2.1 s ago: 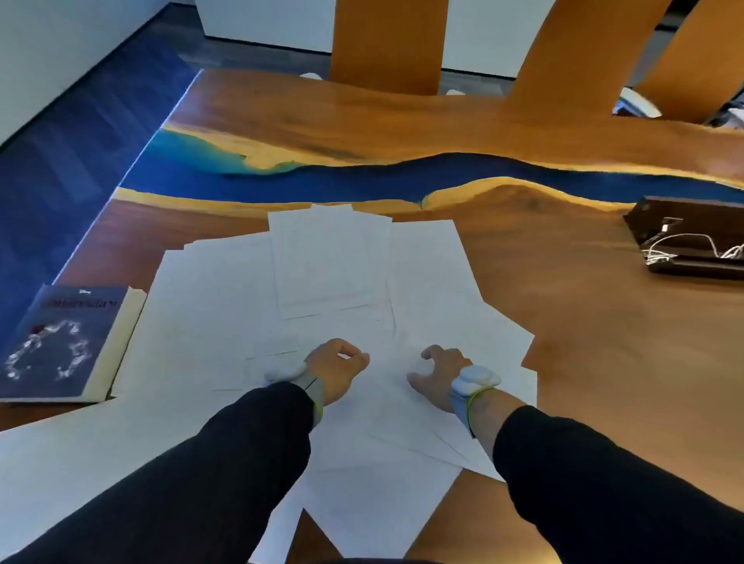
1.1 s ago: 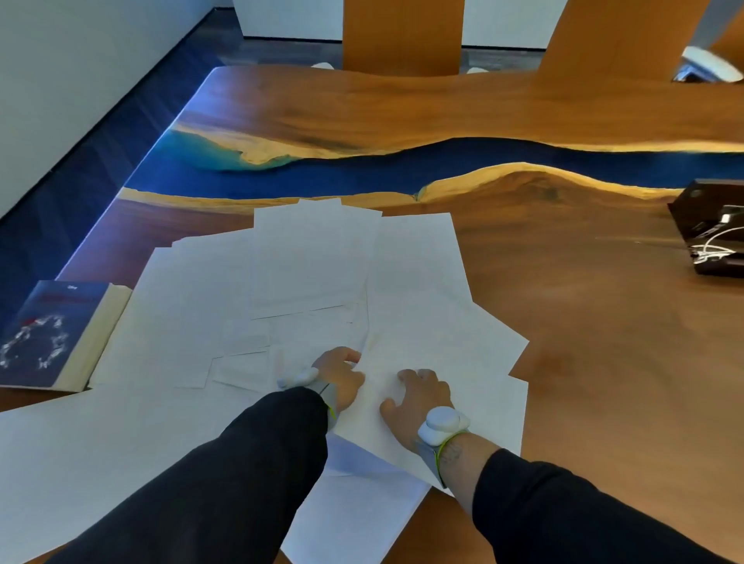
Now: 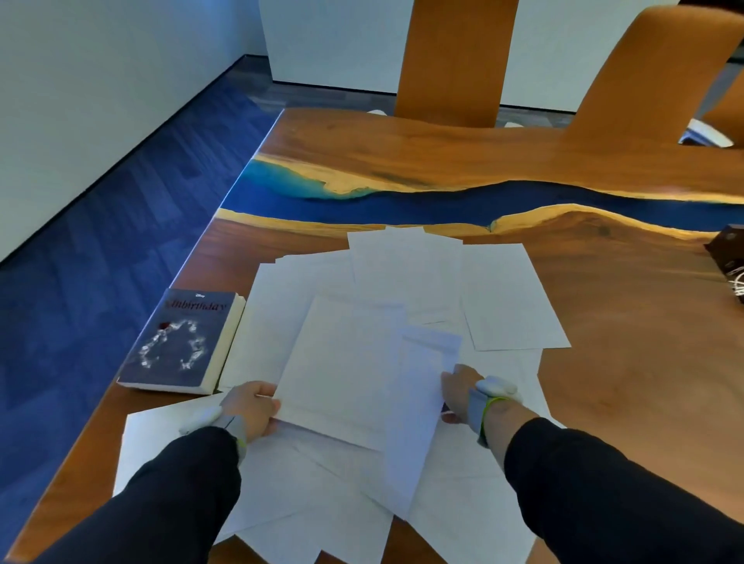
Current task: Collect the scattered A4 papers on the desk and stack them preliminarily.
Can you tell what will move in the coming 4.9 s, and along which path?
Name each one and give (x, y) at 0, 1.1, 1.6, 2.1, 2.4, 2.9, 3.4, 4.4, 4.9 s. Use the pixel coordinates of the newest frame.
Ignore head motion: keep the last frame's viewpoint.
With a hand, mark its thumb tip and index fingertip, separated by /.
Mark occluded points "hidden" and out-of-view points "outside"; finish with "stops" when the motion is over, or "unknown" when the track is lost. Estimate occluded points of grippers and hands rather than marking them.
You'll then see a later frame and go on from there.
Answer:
stack of white A4 papers: (349, 372) (351, 349) (355, 338) (348, 338) (354, 350) (375, 406) (394, 421) (416, 321) (433, 327)
few white A4 sheets: (401, 270) (401, 270) (410, 265) (418, 260) (415, 291) (432, 376) hidden hidden hidden
left hand: (273, 405)/(277, 396) (313, 345)/(315, 340) (321, 333)/(322, 328) (310, 337)/(310, 335) (308, 349)/(311, 353) (335, 392)/(328, 392) (356, 407)/(353, 407) (367, 319)/(362, 298) (365, 339)/(375, 318)
right hand: (445, 378)/(446, 381) (431, 303)/(438, 303) unknown

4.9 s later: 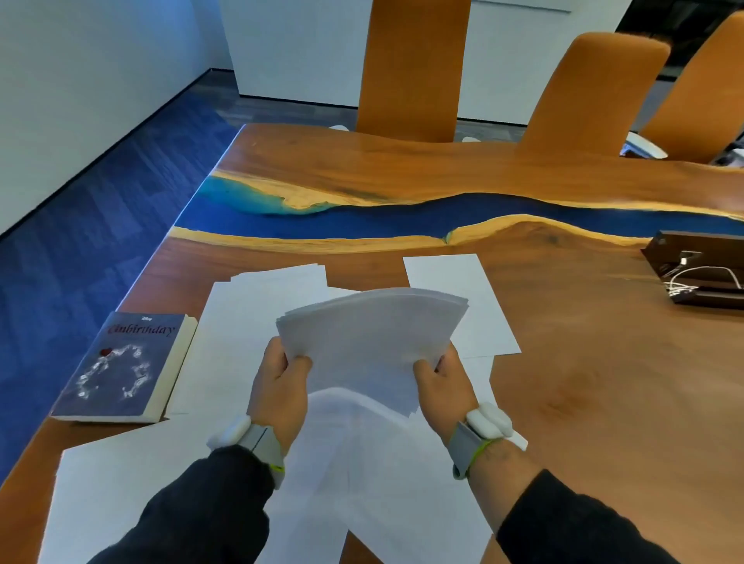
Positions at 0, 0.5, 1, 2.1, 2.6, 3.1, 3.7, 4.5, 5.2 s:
stack of white A4 papers: (370, 343) (383, 355) (412, 352) (406, 340) (400, 333) (385, 341) (344, 424) (377, 401) (383, 374)
white A4 sheet: (467, 300) (467, 300) (467, 300) (465, 302) (446, 274) (414, 270) hidden hidden hidden
left hand: (305, 358)/(314, 337) (336, 341)/(337, 329) (375, 326)/(369, 326) (368, 321)/(370, 318) (357, 323)/(362, 322) (340, 344)/(347, 332) (301, 415)/(300, 392) (339, 410)/(340, 396) (332, 365)/(337, 353)
right hand: (418, 361)/(412, 340) (438, 340)/(435, 329) (480, 326)/(479, 323) (478, 328)/(497, 329) (446, 310)/(442, 293) (432, 350)/(416, 341) (441, 406)/(478, 401) (465, 408)/(468, 402) (460, 340)/(452, 342)

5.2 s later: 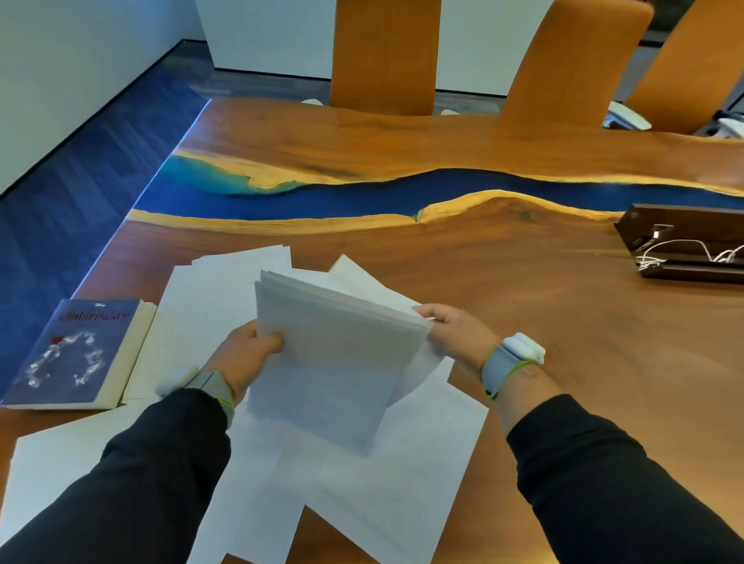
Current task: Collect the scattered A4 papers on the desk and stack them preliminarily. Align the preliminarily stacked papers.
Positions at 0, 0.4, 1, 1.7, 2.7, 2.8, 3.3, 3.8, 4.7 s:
stack of white A4 papers: (331, 355) (324, 351) (313, 339) (300, 331) (354, 428) (359, 426) (370, 404) (341, 336) (318, 329)
white A4 sheet: (401, 477) (401, 477) (401, 477) (401, 477) (413, 489) (413, 487) hidden hidden hidden
left hand: (279, 347)/(288, 335) (276, 355)/(268, 333) (258, 337)/(248, 313) (241, 329)/(242, 322) (310, 396)/(313, 386) (317, 396)/(320, 385) (322, 386)/(323, 371) (292, 339)/(295, 323) (257, 343)/(264, 337)
right hand: (409, 319)/(402, 321) (376, 341)/(376, 315) (369, 318)/(367, 299) (369, 330)/(368, 332) (427, 406)/(440, 385) (421, 391)/(420, 381) (411, 320)/(401, 326) (393, 320)/(384, 301) (366, 319)/(366, 313)

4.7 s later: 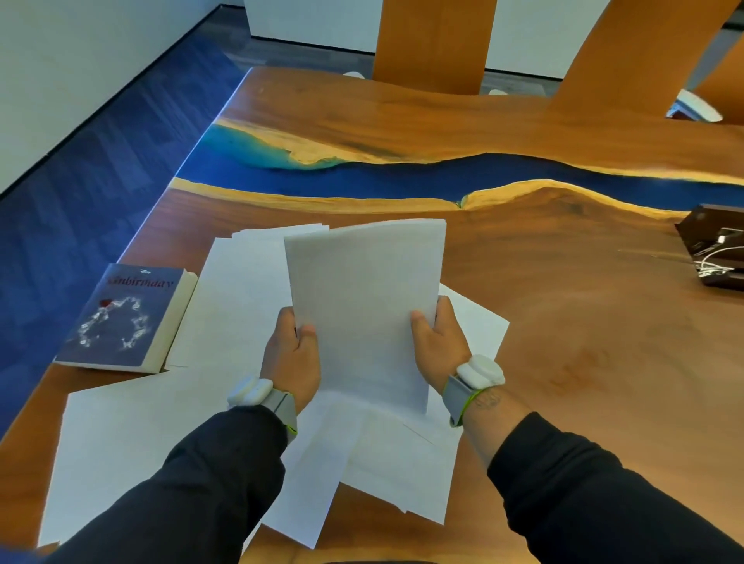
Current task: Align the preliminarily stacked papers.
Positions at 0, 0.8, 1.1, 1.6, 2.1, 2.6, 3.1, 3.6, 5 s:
stack of white A4 papers: (366, 314) (238, 338) (249, 332) (250, 332) (254, 332) (257, 336) (255, 328) (292, 286) (343, 276)
few white A4 sheets: (256, 285) (256, 285) (256, 285) (264, 254) (269, 254) (269, 251) (259, 233) (300, 173) (348, 212)
left hand: (304, 324)/(311, 318) (183, 338)/(181, 324) (198, 331)/(197, 325) (203, 329)/(203, 329) (212, 327)/(211, 327) (214, 326)/(214, 323) (217, 321)/(214, 317) (250, 270)/(219, 235) (294, 287)/(288, 275)
right hand: (417, 308)/(415, 302) (307, 300)/(327, 297) (309, 292)/(334, 299) (291, 282)/(305, 293) (300, 285)/(317, 292) (296, 284)/(311, 294) (285, 283)/(290, 282) (327, 256)/(323, 246) (395, 287)/(396, 273)

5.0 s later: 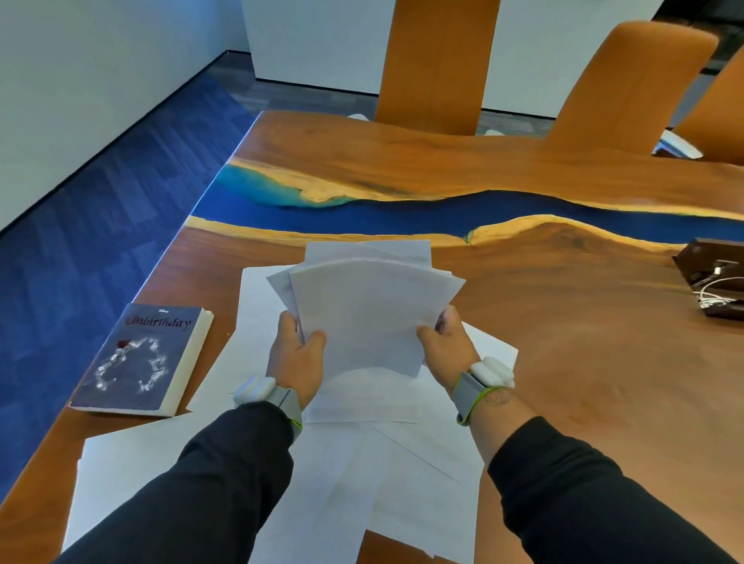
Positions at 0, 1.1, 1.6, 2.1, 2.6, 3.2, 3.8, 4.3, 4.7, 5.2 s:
stack of white A4 papers: (366, 316) (378, 319) (370, 322) (369, 323) (347, 317) (308, 331) (303, 332) (302, 323) (296, 253) (361, 358)
white A4 sheet: (262, 302) (262, 302) (262, 302) (262, 302) (262, 302) (262, 302) (255, 288) (262, 260) hidden hidden
left hand: (318, 328)/(312, 316) (324, 318)/(322, 299) (318, 332)/(317, 308) (322, 343)/(326, 338) (304, 321)/(300, 321) (269, 329)/(261, 343) (262, 327)/(258, 334) (258, 312)/(261, 309) (253, 257)/(256, 251) (323, 357)/(322, 355)
right hand: (418, 327)/(418, 313) (425, 322)/(422, 297) (420, 333)/(421, 309) (404, 334)/(407, 314) (389, 318)/(388, 309) (340, 321)/(345, 325) (330, 327)/(348, 327) (336, 331)/(349, 327) (385, 314)/(381, 327) (409, 321)/(393, 348)

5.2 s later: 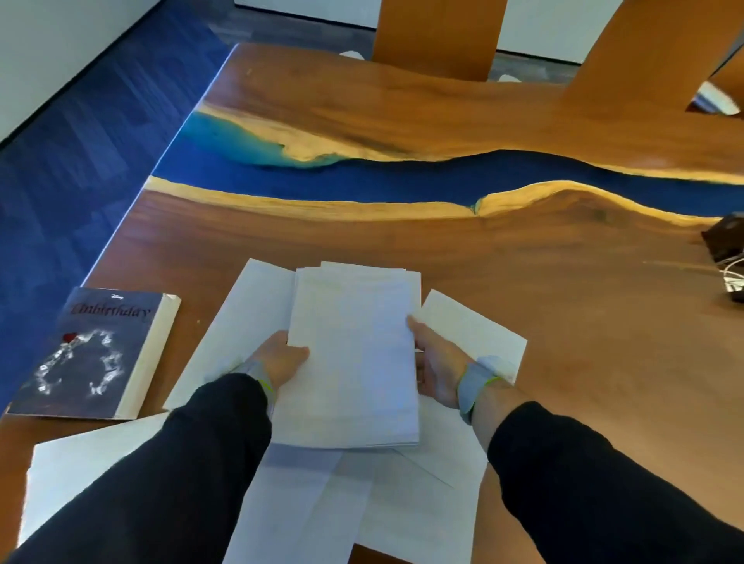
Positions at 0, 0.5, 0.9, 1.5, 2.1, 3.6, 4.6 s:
stack of white A4 papers: (351, 355) (366, 353) (369, 352) (359, 350) (367, 350) (359, 346) (566, 425)
left hand: (307, 353)/(306, 348) (338, 334)/(310, 330) (338, 334)/(310, 333) (335, 329)/(308, 331) (338, 332)/(318, 330) (285, 361)/(286, 340) (509, 410)/(503, 412)
right hand: (408, 316)/(388, 343) (413, 339)/(423, 356) (410, 340)/(417, 354) (402, 336)/(404, 343) (398, 331)/(412, 340) (421, 355)/(417, 339) (631, 420)/(632, 411)

